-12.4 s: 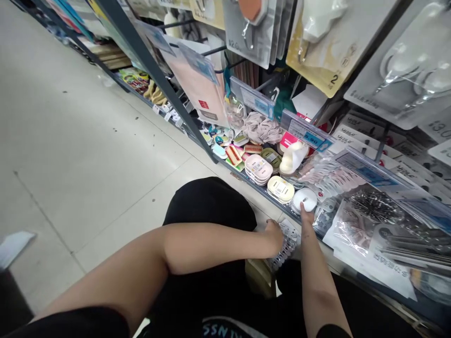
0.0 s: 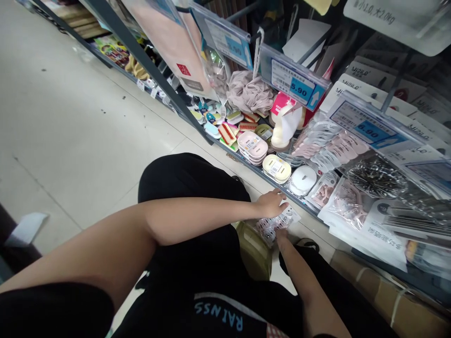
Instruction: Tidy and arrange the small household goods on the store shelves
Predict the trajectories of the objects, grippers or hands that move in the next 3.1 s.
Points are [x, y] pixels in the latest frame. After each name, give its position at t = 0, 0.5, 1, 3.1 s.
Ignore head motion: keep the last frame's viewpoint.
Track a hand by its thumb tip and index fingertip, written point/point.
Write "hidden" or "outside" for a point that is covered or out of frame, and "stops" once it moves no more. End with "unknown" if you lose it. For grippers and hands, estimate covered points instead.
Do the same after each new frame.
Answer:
clear packet of pink pegs: [276, 223] [302, 226] [322, 188] hidden
clear packet of grey pegs: hidden [271, 232] [277, 228] [333, 197]
left hand: [288, 204]/[285, 201] [296, 211]/[295, 206] [295, 214]/[294, 209] [291, 236]/[286, 228]

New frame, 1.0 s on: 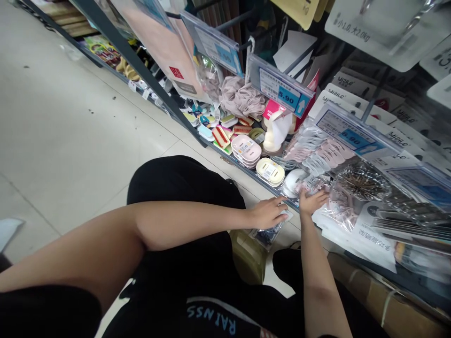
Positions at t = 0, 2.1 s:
clear packet of grey pegs: [269, 232] [325, 199]
left hand: [287, 217]/[286, 213] [283, 240]/[278, 232]
right hand: [306, 188]/[326, 190] [335, 191]/[345, 194]

